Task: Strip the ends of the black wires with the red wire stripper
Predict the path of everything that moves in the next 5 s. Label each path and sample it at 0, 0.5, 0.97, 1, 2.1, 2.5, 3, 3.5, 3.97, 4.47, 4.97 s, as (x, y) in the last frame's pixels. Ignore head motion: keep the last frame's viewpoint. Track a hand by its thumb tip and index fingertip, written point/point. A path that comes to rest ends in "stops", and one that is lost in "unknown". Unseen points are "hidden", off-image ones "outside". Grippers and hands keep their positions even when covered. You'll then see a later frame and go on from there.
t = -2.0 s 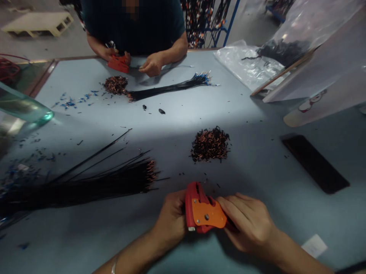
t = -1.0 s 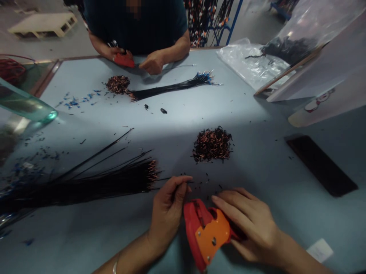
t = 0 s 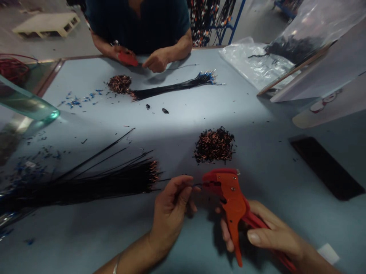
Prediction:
red and orange wire stripper: (232, 202) (230, 205) (230, 207) (230, 207) (231, 209) (229, 205) (237, 202) (249, 201) (209, 223) (206, 218) (209, 218)
left hand: (191, 187)/(192, 181) (195, 190)/(198, 186) (196, 190)/(199, 194) (196, 190)/(199, 194) (196, 191)/(198, 197) (195, 189)/(198, 192) (194, 187)/(196, 193) (193, 186)/(195, 197) (200, 198)/(200, 199) (210, 211)/(207, 216) (212, 214)/(209, 220)
right hand: (254, 242)/(227, 223) (250, 246)/(223, 223) (253, 249)/(223, 225) (253, 248)/(224, 225) (235, 243)/(229, 236) (227, 236)/(232, 237) (243, 236)/(228, 225) (242, 231)/(236, 222) (224, 218)/(214, 195) (222, 215)/(213, 192) (226, 213)/(215, 198)

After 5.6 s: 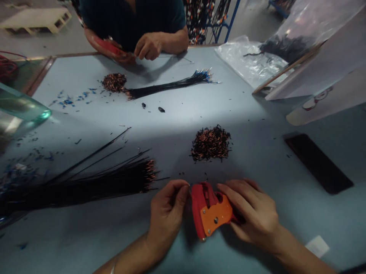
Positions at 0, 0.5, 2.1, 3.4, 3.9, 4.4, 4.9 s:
red and orange wire stripper: (213, 213) (272, 183) (272, 164) (279, 154) stops
thin black wire: (189, 186) (194, 188) outside hidden hidden hidden hidden
left hand: (187, 188)/(191, 190) (191, 189)/(194, 191) outside (185, 172)/(191, 162) (179, 172)/(191, 164) (163, 184)/(183, 170) (150, 206)/(151, 200)
right hand: (227, 207)/(217, 187) (240, 190)/(242, 178) (243, 179)/(250, 171) (261, 162)/(259, 152) (259, 161)/(260, 154) stops

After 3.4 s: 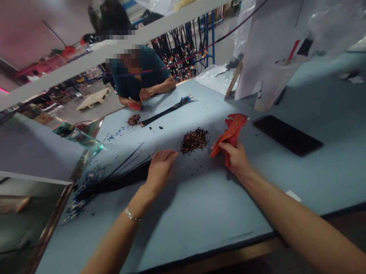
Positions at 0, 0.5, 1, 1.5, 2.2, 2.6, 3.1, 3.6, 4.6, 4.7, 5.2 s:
red and orange wire stripper: (231, 135) (231, 133) (232, 134) (231, 133) (231, 135) (230, 135) (230, 134) (230, 133) (218, 143) stops
thin black wire: (127, 159) (127, 159) (127, 159) (127, 159) (127, 159) (127, 159) (127, 159) (127, 159) (126, 163) (127, 162) (124, 166)
left hand: (173, 160)/(179, 154) (173, 163)/(183, 158) (164, 172)/(178, 163) (156, 186)/(158, 184) (184, 155)/(190, 151) (196, 170)/(195, 171) (200, 160)/(196, 158) (182, 152)/(181, 152) (119, 167)/(121, 165) (124, 164)/(123, 161) (129, 166)/(127, 161)
right hand: (219, 142)/(221, 137) (218, 142)/(221, 138) (218, 143)/(221, 139) (218, 143)/(221, 140) (218, 143)/(220, 139) (218, 142)/(220, 139) (218, 142)/(220, 138) (217, 142)/(219, 139) (209, 159)/(208, 155) stops

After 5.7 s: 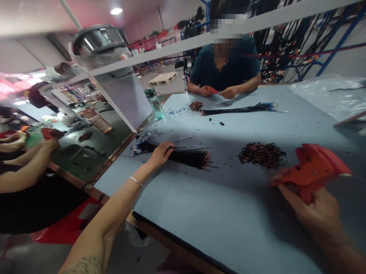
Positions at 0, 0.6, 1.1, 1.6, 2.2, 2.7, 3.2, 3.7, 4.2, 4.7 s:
red and orange wire stripper: (313, 171) (311, 170) (312, 170) (312, 171) (313, 171) (313, 172) (313, 172) (313, 172) (306, 170) (297, 169)
thin black wire: hidden hidden hidden hidden hidden (168, 134) (175, 152) (193, 174) (214, 171) (192, 167)
left hand: (170, 149)/(174, 147) (151, 153)/(159, 148) (147, 150)/(155, 148) (141, 144)/(147, 142) (153, 143)/(153, 138) (137, 132)/(140, 132) (155, 138)/(156, 139) (160, 161)/(165, 163) (208, 174)/(210, 175) (228, 166)/(230, 170)

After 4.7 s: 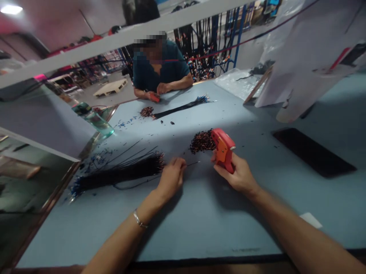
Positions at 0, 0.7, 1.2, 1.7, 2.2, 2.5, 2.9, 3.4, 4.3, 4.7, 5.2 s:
red and orange wire stripper: (224, 150) (212, 161) (194, 182) (195, 179) (196, 176) (199, 172) (197, 174) (197, 175) (193, 183) stops
thin black wire: (150, 181) (147, 188) (146, 190) (148, 190) (147, 190) (142, 197) (142, 196) (142, 196) (146, 193) stops
left hand: (183, 166)/(186, 168) (182, 164)/(185, 163) (186, 168)/(187, 169) (191, 174)/(193, 170) (186, 170)/(191, 167) (179, 162)/(181, 163) (182, 165)/(184, 165) (182, 168)/(184, 167) (192, 178)/(191, 174) (192, 178)/(192, 176) (194, 180)/(192, 177)
right hand: (215, 166)/(214, 159) (215, 177)/(204, 168) (211, 182)/(197, 166) (211, 174)/(202, 161) (214, 170)/(208, 158) (217, 172)/(211, 159) (214, 176)/(208, 162) (213, 177)/(207, 162) (211, 181)/(204, 166) (208, 181)/(203, 166) (208, 180)/(204, 169)

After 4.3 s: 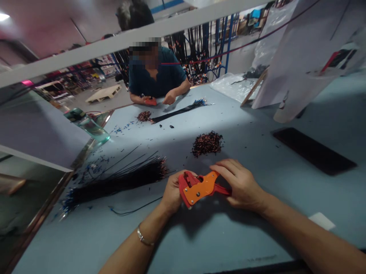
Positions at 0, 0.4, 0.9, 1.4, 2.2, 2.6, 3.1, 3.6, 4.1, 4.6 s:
red and orange wire stripper: (200, 189) (200, 187) (200, 188) (199, 190) (199, 198) (199, 199) (198, 199) (197, 197) stops
left hand: (199, 183)/(197, 179) (200, 183)/(198, 181) (202, 185)/(199, 182) (204, 190)/(199, 184) (201, 186)/(200, 187) (202, 189)/(199, 188) (199, 185)/(196, 187) (201, 193)/(197, 192) (204, 193)/(199, 192) (204, 193)/(199, 192)
right hand: (218, 185)/(210, 170) (215, 186)/(210, 169) (216, 184)/(210, 173) (216, 184)/(212, 177) (214, 188)/(210, 173) (217, 185)/(211, 174) (215, 186)/(210, 173) (216, 185)/(211, 174) (216, 185)/(210, 174) (217, 184)/(212, 177)

